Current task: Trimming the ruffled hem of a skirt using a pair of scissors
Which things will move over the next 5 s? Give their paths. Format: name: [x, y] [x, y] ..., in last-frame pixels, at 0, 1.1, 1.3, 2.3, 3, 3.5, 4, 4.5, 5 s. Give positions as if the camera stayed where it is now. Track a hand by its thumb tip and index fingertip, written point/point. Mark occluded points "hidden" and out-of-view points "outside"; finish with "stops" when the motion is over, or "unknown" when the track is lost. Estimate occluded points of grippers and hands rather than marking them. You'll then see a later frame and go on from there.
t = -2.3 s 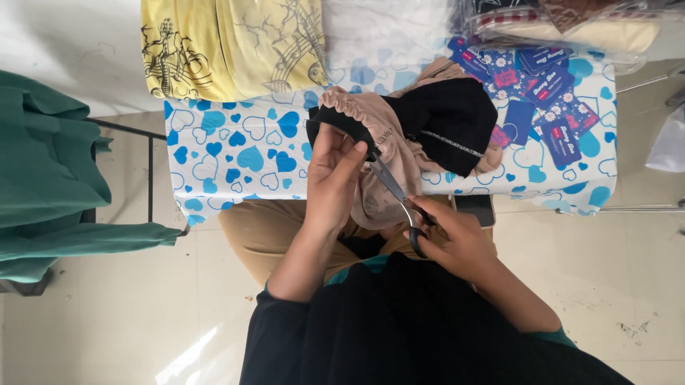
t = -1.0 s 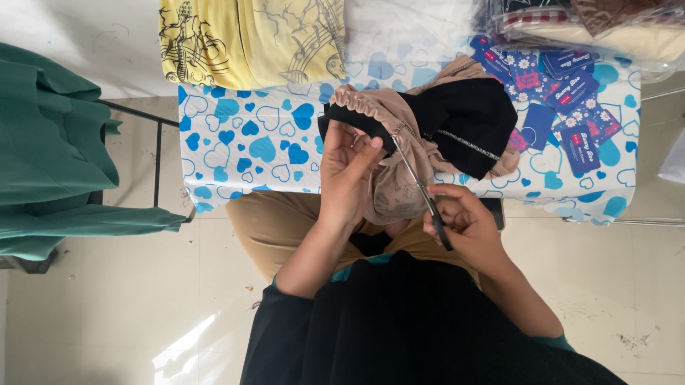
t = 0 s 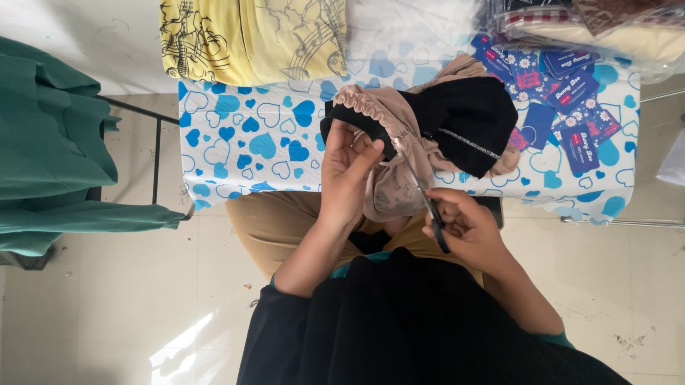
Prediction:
black-handled scissors: [426, 199] [432, 199] [429, 194] [425, 193] [426, 194] [454, 189] [481, 175] [444, 175] [438, 172]
left hand: [376, 143]/[346, 103] [390, 157]/[360, 114] [389, 160]/[362, 117] [392, 167]/[374, 127] [393, 167]/[375, 127] [378, 155]/[375, 123] [396, 162]/[385, 128] [337, 95]/[347, 108] [332, 90]/[339, 106]
right hand: [421, 230]/[424, 189] [436, 222]/[441, 186] [436, 219]/[432, 183] [435, 221]/[428, 184] [432, 225]/[431, 185] [446, 219]/[457, 176] [426, 185]/[465, 156] [409, 191]/[424, 179] [411, 189]/[420, 175]

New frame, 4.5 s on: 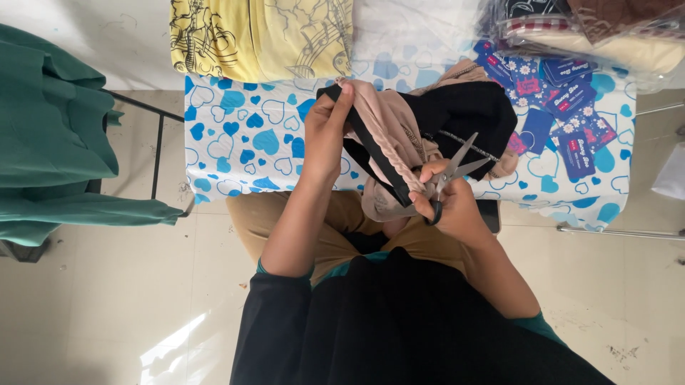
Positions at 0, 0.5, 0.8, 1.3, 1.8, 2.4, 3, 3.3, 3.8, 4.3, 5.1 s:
black-handled scissors: [445, 179] [440, 175] [452, 179] [567, 156] [464, 156] [469, 190] [564, 108] [439, 116] [430, 177] [429, 175] [438, 176]
pink and black ruffled skirt: [414, 137] [413, 135] [417, 135] [405, 130] [410, 142] [413, 154] [400, 134] [402, 140] [397, 139] [398, 138] [404, 138]
left hand: [344, 97]/[352, 110] [338, 92]/[345, 108] [331, 103]/[360, 105] [284, 97]/[304, 118] [368, 141]/[374, 125] [345, 141]/[368, 136] [282, 121]/[290, 118] [380, 139]/[380, 149] [371, 156]/[355, 127] [376, 150]/[359, 117] [386, 151]/[359, 114]
right hand: [411, 193]/[425, 182] [413, 191]/[422, 178] [425, 193]/[434, 177] [509, 162]/[536, 147] [449, 163]/[459, 142] [441, 200]/[455, 186] [534, 116]/[549, 101] [441, 124]/[451, 98] [436, 198]/[439, 168] [431, 195]/[439, 164] [446, 192]/[446, 164]

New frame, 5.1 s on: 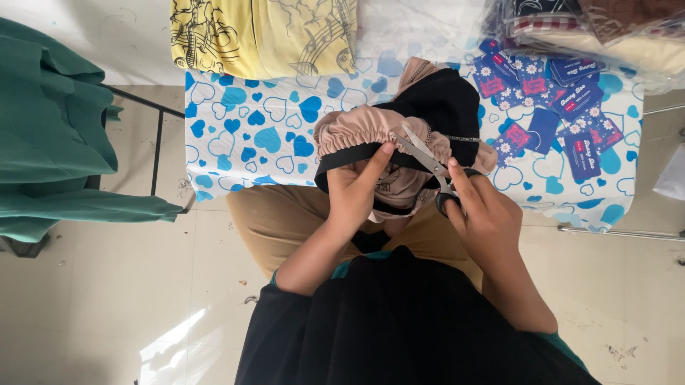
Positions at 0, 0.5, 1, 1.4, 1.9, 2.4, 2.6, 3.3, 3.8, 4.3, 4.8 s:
black-handled scissors: [441, 174] [438, 176] [441, 174] [443, 173] [500, 194] [472, 183] [473, 185] [573, 203] [432, 178] [446, 177] [455, 162]
left hand: [389, 148]/[362, 110] [389, 154]/[356, 118] [386, 152]/[350, 118] [387, 148]/[352, 112] [376, 143]/[378, 133] [370, 152]/[371, 144] [369, 154]/[371, 146] [377, 140]/[353, 164] [389, 150]/[388, 132] [384, 159]/[382, 139] [419, 172]/[423, 153]
right hand: [450, 191]/[450, 162] [446, 193]/[447, 165] [453, 187]/[447, 163] [453, 187]/[450, 162] [475, 196]/[508, 170] [453, 193]/[473, 174] [453, 192]/[474, 175] [526, 211]/[561, 185] [424, 201]/[435, 170] [444, 192]/[457, 166] [432, 165]/[467, 149]

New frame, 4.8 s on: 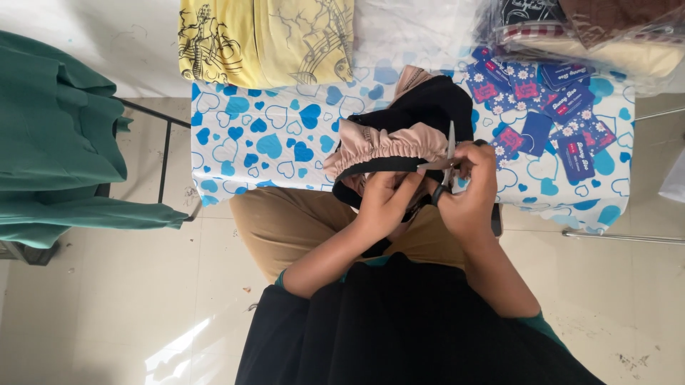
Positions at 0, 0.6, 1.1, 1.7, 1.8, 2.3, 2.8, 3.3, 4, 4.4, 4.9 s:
black-handled scissors: [447, 165] [513, 159] [484, 113] [454, 171] [444, 180] [442, 182] [448, 180] [441, 183] stops
left hand: [414, 176]/[417, 157] [363, 145]/[381, 154] [388, 122]/[398, 159] [385, 161]/[381, 154] [387, 161]/[385, 158] [390, 166]/[394, 167] [389, 168]/[395, 175] [390, 157]/[404, 162] [387, 166]/[393, 181] [387, 166]/[396, 179] [395, 159]/[406, 165]
right hand: [427, 169]/[458, 152] [486, 152]/[504, 152] [470, 159]/[489, 97] [462, 201]/[464, 166] [458, 202]/[455, 172] [456, 204]/[451, 175] [463, 196]/[454, 172] [457, 199]/[448, 175] [462, 208]/[448, 183] stops

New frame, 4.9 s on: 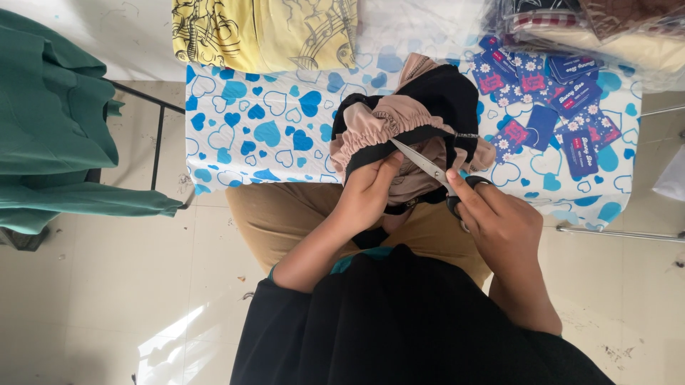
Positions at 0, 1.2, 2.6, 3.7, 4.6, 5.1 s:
left hand: [400, 148]/[411, 155] [393, 163]/[404, 168] [390, 159]/[408, 160] [405, 154]/[394, 149] [391, 155]/[384, 154] [400, 151]/[390, 134]
right hand: [465, 198]/[449, 175] [469, 197]/[457, 175] [443, 204]/[446, 172] [464, 201]/[459, 171] [472, 196]/[455, 173] [434, 205]/[433, 174]

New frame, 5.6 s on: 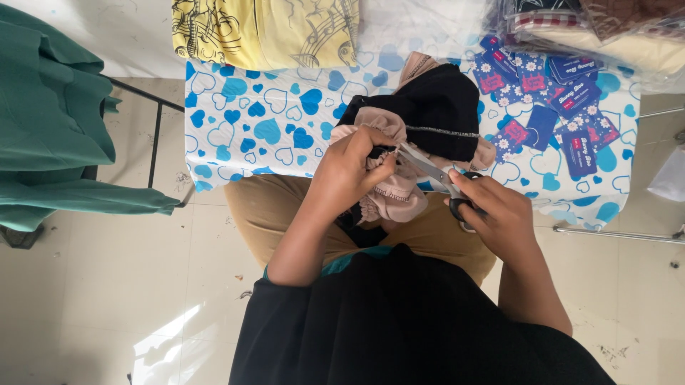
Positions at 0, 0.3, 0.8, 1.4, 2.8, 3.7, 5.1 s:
black-handled scissors: [446, 182] [448, 176] [449, 177] [431, 190] [433, 190] stops
left hand: [393, 158]/[383, 147] [397, 158]/[384, 149] [396, 155]/[386, 147] [391, 154]/[386, 144] [384, 166]/[394, 161] [385, 167]/[395, 161] [376, 158]/[392, 151]
right hand: [457, 198]/[451, 171] [471, 197]/[457, 174] [475, 198]/[458, 177] [433, 217]/[430, 182] [443, 214]/[430, 180] [454, 210]/[436, 180] [433, 210]/[437, 171]

